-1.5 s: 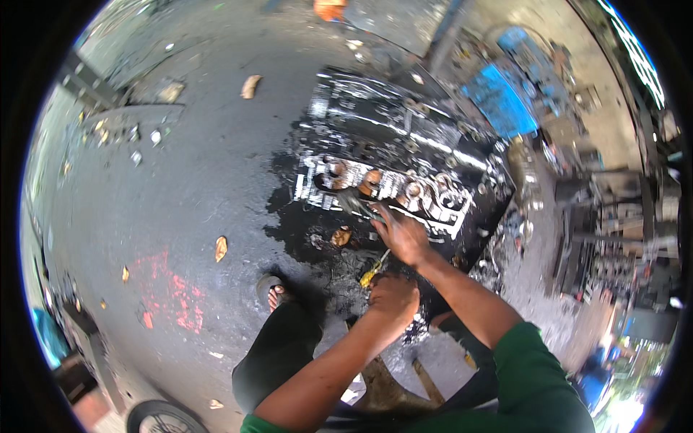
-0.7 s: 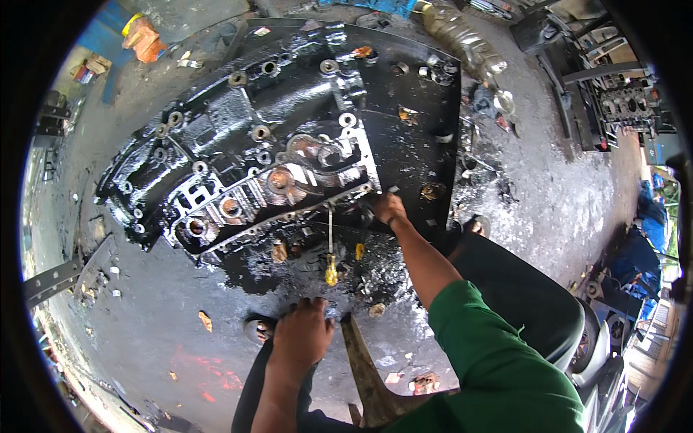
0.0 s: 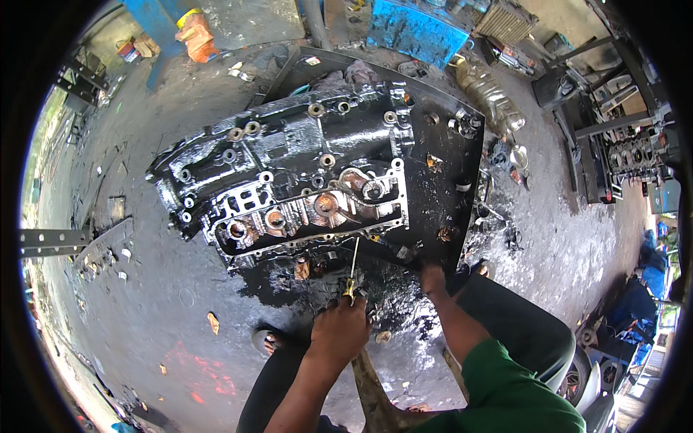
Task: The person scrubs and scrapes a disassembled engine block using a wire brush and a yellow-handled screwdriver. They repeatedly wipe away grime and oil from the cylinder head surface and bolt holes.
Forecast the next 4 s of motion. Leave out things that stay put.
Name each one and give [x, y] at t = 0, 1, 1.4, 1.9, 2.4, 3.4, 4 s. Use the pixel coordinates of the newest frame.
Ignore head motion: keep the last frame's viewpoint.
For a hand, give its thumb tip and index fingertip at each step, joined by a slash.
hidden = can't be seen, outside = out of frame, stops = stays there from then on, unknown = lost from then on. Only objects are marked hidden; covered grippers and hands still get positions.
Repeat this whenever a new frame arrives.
left hand: [364, 320]/[358, 305] [215, 276]/[203, 257] [212, 260]/[203, 241] [222, 271]/[212, 253] [235, 273]/[233, 257] [263, 278]/[256, 258] [273, 283]/[263, 270]
right hand: [421, 265]/[423, 253] [248, 221]/[260, 214] [267, 203]/[284, 196] [271, 234]/[284, 229] [264, 243]/[274, 239] [284, 213]/[285, 221] [290, 158]/[318, 155]

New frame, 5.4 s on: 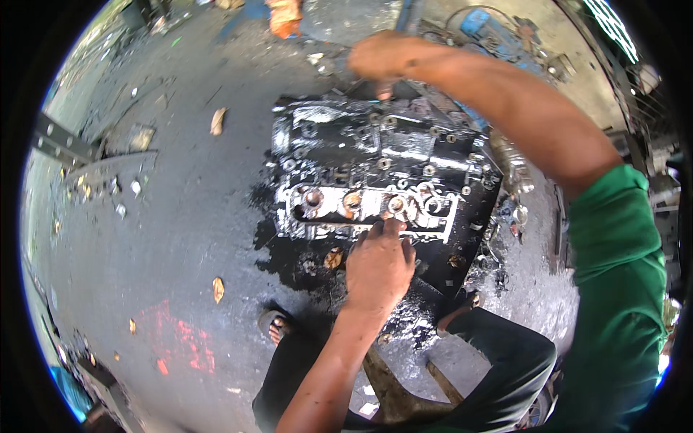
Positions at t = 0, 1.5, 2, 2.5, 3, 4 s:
thin red-handled wire brush: [349, 87] [355, 75] [381, 71] [425, 124] [391, 131] [388, 152]
left hand: [403, 243]/[395, 230] [408, 240]/[400, 226] [407, 239]/[399, 224] [408, 250]/[399, 234] [420, 244]/[413, 229] [416, 246]/[406, 230]
right hand: [382, 99]/[378, 80] [390, 91]/[383, 69] [405, 103]/[407, 80] [431, 121]/[450, 122] [410, 128]/[430, 120] [399, 165]/[407, 166]

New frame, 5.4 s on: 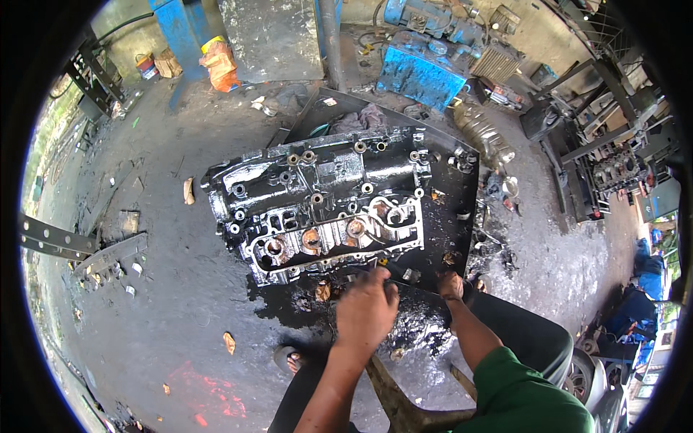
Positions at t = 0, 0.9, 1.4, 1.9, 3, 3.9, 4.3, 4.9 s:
thin red-handled wire brush: hidden [380, 166] [373, 156] [373, 167] [358, 188] [366, 189] [401, 201] [346, 131]
left hand: [391, 287]/[382, 276] [377, 301]/[366, 286] [381, 294]/[370, 280] [382, 291]/[372, 277] [369, 294]/[363, 280] [366, 299]/[356, 287] [370, 297]/[361, 282] [371, 290]/[362, 276]
right hand: [435, 273]/[440, 275] [392, 188]/[386, 179] [386, 159]/[387, 158] [383, 169]/[377, 169] [368, 199]/[359, 194] [381, 218]/[380, 196] [412, 214]/[419, 208] [366, 149]/[365, 138]

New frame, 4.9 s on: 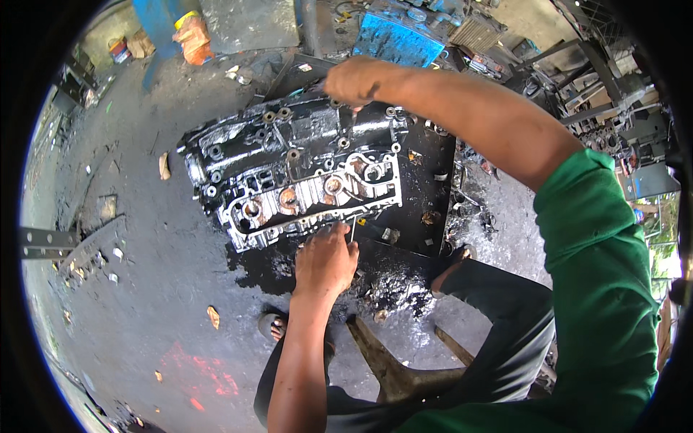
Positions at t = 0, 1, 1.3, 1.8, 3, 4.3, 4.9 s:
thin red-handled wire brush: [322, 89] [348, 103] [352, 98] [344, 90] [418, 242] stops
small dark scouring pad: hidden hidden hidden hidden [374, 264] [378, 131] [379, 133]
left hand: [351, 245]/[341, 231] [357, 242]/[345, 228] [357, 245]/[343, 228] [353, 247]/[343, 233] [351, 252]/[344, 242] [361, 239]/[348, 227] [363, 236]/[351, 225]
right hand: [342, 106]/[341, 96] [369, 117]/[376, 103] [374, 116]/[379, 110] [358, 111]/[374, 95] [366, 268]/[369, 258] [385, 130]/[385, 124] [372, 136]/[380, 134]

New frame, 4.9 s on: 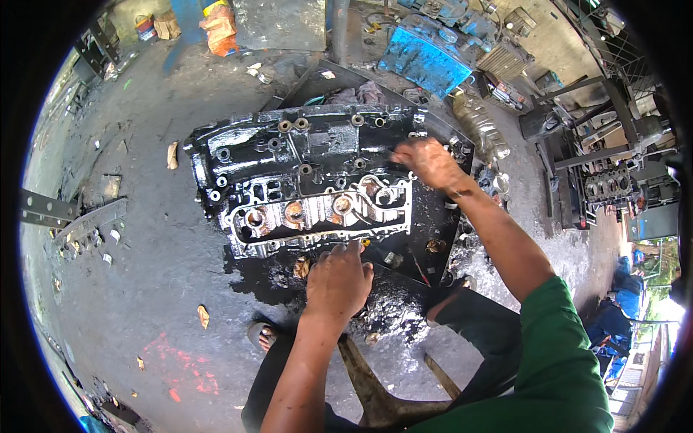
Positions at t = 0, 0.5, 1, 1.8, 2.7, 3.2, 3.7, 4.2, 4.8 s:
small dark scouring pad: [397, 157] [376, 155] [396, 161] [390, 161] stops
left hand: [367, 264]/[356, 250] [372, 268]/[363, 254] [367, 273]/[356, 257] [374, 275]/[365, 263] [373, 279]/[365, 264] [368, 276]/[358, 261] [381, 279]/[372, 262] stops
right hand: [390, 159]/[398, 157] [376, 157]/[387, 157] [390, 165]/[402, 163] [384, 168]/[389, 164] [374, 164]/[387, 165] [392, 172]/[399, 171] [381, 168]/[391, 165] [390, 174]/[390, 169] [397, 172]/[399, 172]

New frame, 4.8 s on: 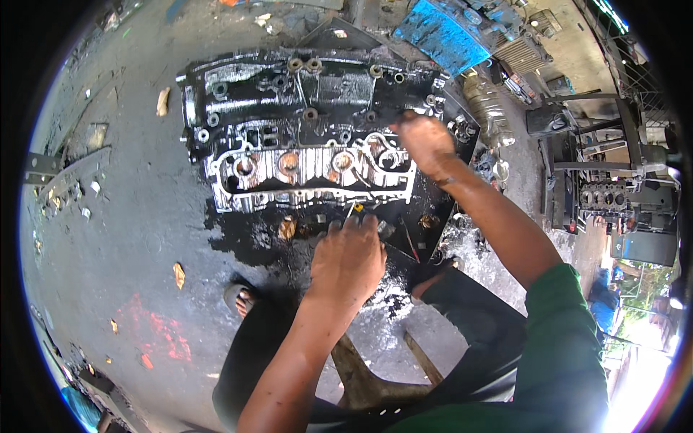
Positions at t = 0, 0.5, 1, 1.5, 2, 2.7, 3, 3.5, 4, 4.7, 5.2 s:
small dark scouring pad: [398, 123] [426, 129] [395, 114] [399, 124] [382, 108] [417, 113] [421, 123] [409, 115] [409, 115] [402, 121] [416, 124]
right hand: [406, 136]/[408, 137] [421, 133]/[424, 125] [388, 121]/[396, 120] [393, 128]/[403, 129] [388, 120]/[397, 120] [410, 118]/[420, 117] [422, 133]/[422, 127] [400, 121]/[411, 121] [404, 128]/[412, 125] [407, 140]/[407, 143] [407, 129]/[415, 125]

